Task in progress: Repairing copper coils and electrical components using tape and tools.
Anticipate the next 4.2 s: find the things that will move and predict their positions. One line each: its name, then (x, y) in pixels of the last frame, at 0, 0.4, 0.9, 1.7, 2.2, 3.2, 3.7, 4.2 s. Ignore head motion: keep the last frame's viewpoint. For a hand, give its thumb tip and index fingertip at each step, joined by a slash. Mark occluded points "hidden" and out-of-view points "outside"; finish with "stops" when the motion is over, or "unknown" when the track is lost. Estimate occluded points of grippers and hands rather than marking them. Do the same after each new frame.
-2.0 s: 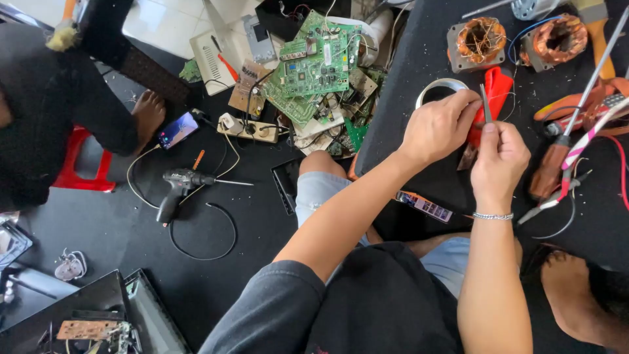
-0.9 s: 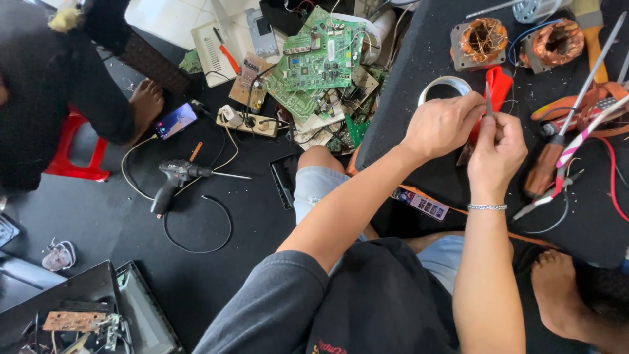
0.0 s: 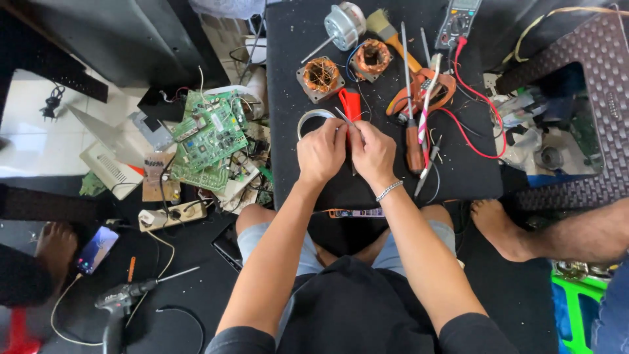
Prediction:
metal tweezers: (347, 120) (358, 112) (369, 105) (347, 115) (343, 119) (374, 97) (363, 101) (367, 97)
left hand: (344, 127)/(342, 127) (340, 125)/(341, 127) (335, 126)/(336, 126) (336, 122)/(334, 121) (341, 124)/(337, 124) (331, 120)/(332, 119) (333, 121)/(334, 117) (334, 122)/(337, 119)
right hand: (350, 126)/(350, 127) (359, 121)/(360, 122) (370, 115)/(369, 115) (350, 122)/(350, 122) (345, 126)/(348, 129) (375, 109)/(370, 110) (360, 112)/(359, 105) (374, 108)/(364, 112)

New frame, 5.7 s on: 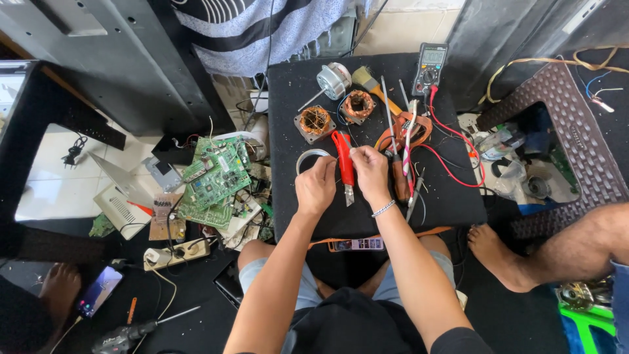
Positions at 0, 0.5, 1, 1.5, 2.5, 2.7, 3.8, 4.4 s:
metal tweezers: (355, 143) (346, 144) (333, 151) (336, 150) (344, 137) (334, 144) (343, 138) (328, 151)
left hand: (330, 163)/(333, 163) (325, 159)/(327, 157) (328, 161)/(327, 158) (329, 162)/(329, 162) (311, 158)/(312, 150) (311, 157)/(311, 150) (321, 160)/(324, 160) (323, 158)/(323, 157)
right hand: (352, 151)/(349, 158) (351, 151)/(347, 154) (339, 156)/(337, 159) (340, 156)/(340, 164) (348, 147)/(347, 154) (339, 151)/(340, 159) (348, 146)/(350, 158) (332, 155)/(336, 164)

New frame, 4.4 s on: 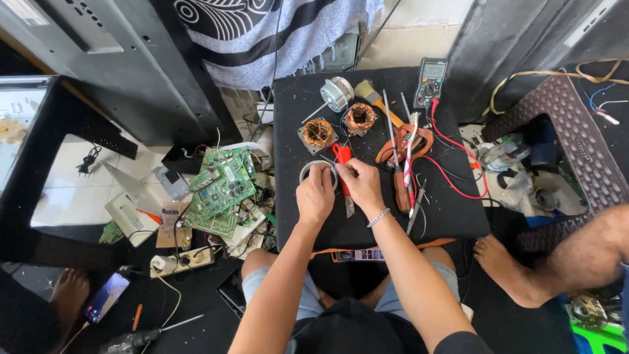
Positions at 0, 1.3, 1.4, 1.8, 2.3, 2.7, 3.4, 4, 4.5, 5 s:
metal tweezers: (331, 163) (367, 147) stops
roll of white tape: (318, 175) (318, 175) (318, 175) (318, 175) (318, 175) (319, 175) (334, 180) (333, 183) (325, 175) (345, 173)
red utility knife: (344, 169) (346, 165) (345, 166) (346, 165) (354, 156) stops
left hand: (326, 170)/(327, 169) (294, 168)/(286, 152) (297, 167)/(290, 153) (299, 164)/(293, 153) (310, 163)/(304, 153) (314, 169)/(324, 161) (311, 181)/(320, 167) (309, 178)/(316, 164) (311, 175)/(311, 159) (309, 154)/(299, 146)
right hand: (336, 166)/(340, 175) (337, 181)/(343, 168) (339, 183)/(343, 168) (344, 184)/(350, 165) (343, 178)/(346, 164) (327, 188)/(322, 169) (316, 202)/(326, 165) (333, 174)/(338, 170) (391, 155)/(387, 148) (353, 171)/(359, 156)

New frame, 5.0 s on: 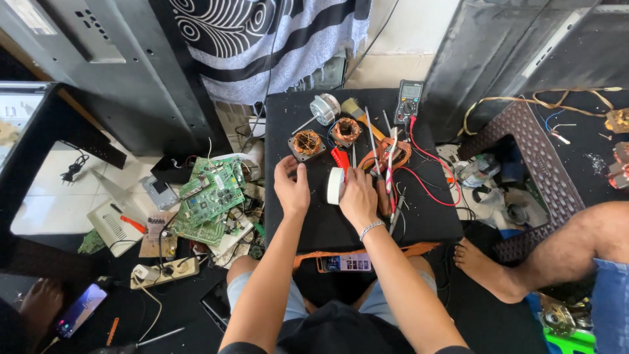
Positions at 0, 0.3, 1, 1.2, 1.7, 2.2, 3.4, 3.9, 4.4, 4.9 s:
metal tweezers: (354, 156) (354, 156) (354, 156) (354, 156) (354, 156) (354, 156) (354, 156) (359, 159) (364, 162) (368, 164)
roll of white tape: (336, 186) (340, 192) (330, 187) (337, 181) (345, 169) (350, 173) (350, 173) (346, 174) (338, 187) (338, 187)
red utility knife: (341, 160) (341, 160) (341, 160) (341, 160) (335, 165) (350, 174) stops
copper coil stator with square frame: (307, 145) (313, 150) (295, 157) (288, 156) (296, 157) (315, 168) (308, 174) (307, 169) stops
left hand: (302, 166)/(292, 159) (325, 161)/(297, 135) (271, 145)/(288, 147) (264, 149)/(289, 151) (279, 153)/(282, 151) (308, 165)/(309, 171) (302, 163)/(299, 168) (298, 160)/(292, 158) (310, 170)/(292, 158) (307, 164)/(292, 160)
right hand: (344, 184)/(349, 170) (350, 187)/(350, 166) (340, 180)/(344, 188) (335, 181)/(344, 175) (327, 185)/(335, 170) (310, 186)/(318, 171) (307, 190)/(311, 169) (364, 163)/(357, 166) (361, 167)/(362, 163) (370, 162)/(371, 151)

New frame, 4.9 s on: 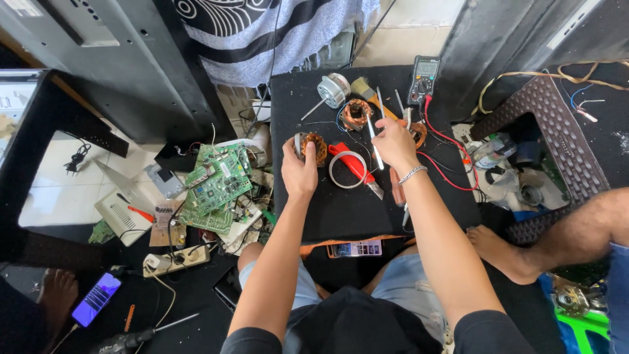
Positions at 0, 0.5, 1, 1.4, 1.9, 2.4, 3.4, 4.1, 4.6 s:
metal tweezers: (374, 143) (337, 156) (351, 150) (321, 164) (327, 158) (330, 157) (328, 154) stops
roll of white tape: (347, 169) (347, 169) (371, 148) stops
large green circuit board: (219, 184) (219, 184) (219, 184) (219, 184) (219, 184) (219, 184) (218, 167) (205, 188) (205, 188)
left hand: (310, 144)/(295, 140) (308, 142)/(293, 140) (310, 145)/(297, 144) (303, 141)/(294, 141) (291, 143)/(286, 138) (227, 170)/(223, 167) (235, 184)/(210, 163) (259, 158)/(259, 151) (260, 149)/(261, 148)
right hand: (376, 141)/(377, 129) (341, 165)/(341, 164) (348, 164)/(355, 151) (327, 173)/(326, 161) (332, 171)/(330, 161) stops

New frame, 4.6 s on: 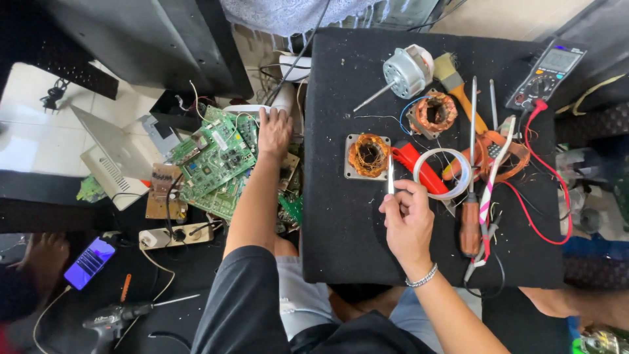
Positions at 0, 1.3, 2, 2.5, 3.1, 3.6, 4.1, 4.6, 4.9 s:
metal tweezers: (391, 179) (403, 188) (407, 189) (423, 181) (462, 127) (444, 186) (428, 242) (433, 236) (435, 233)
copper coil stator with blue wire: (432, 113) (432, 113) (432, 113) (432, 113) (430, 115) (443, 92) (391, 155) (367, 176) (358, 170)
small motor rotor with shaft: hidden (335, 57) (364, 79) stops
left hand: (284, 126)/(285, 125) (307, 60)/(300, 70) (358, 104)/(339, 105) (400, 200)/(358, 157) (384, 169)/(348, 138) (382, 165)/(343, 136) (350, 187)/(372, 166) (373, 188)/(364, 182) (359, 185)/(351, 178)
right hand: (391, 197)/(394, 185) (402, 205)/(407, 195) (406, 207)/(413, 194) (415, 202)/(419, 187) (452, 144)/(465, 132) (461, 124)/(467, 118) (439, 189)/(447, 209) (414, 193)/(415, 187) (422, 213)/(418, 217)

